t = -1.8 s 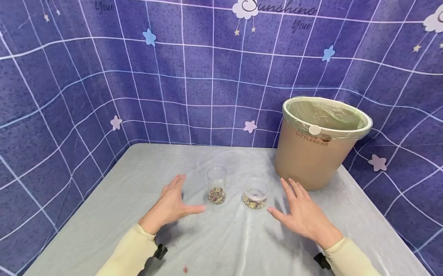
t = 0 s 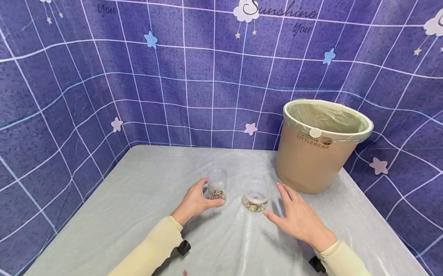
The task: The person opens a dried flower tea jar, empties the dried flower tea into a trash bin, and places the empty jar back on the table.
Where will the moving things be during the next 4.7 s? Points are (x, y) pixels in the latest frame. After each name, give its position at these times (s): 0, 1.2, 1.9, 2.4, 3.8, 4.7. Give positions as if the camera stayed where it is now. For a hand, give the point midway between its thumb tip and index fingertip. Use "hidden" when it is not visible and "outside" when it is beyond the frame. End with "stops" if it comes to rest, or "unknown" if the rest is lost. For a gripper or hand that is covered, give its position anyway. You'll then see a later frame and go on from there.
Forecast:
tall clear jar of dried flower tea: (217, 189) (217, 188) (218, 184) (217, 175) (221, 151) (224, 154)
clear plastic screw lid: (217, 175) (217, 175) (219, 171) (219, 163) (228, 140) (236, 145)
left hand: (212, 189) (218, 190) (219, 189) (217, 182) (216, 159) (216, 163)
right hand: (267, 197) (267, 196) (262, 186) (258, 176) (255, 142) (247, 143)

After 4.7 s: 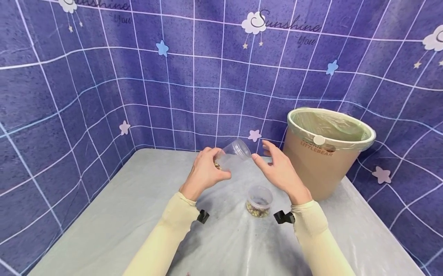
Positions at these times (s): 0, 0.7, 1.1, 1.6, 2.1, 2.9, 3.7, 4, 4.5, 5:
tall clear jar of dried flower tea: (230, 157) (235, 162) (236, 164) (237, 166) stops
clear plastic screw lid: (242, 149) (248, 155) (251, 158) (250, 160) (250, 161) stops
left hand: (222, 166) (226, 170) (228, 172) (228, 174) (228, 175) (228, 176) (227, 177) stops
right hand: (253, 147) (244, 149) (242, 153) (241, 155) (240, 156) (239, 157) (238, 158) stops

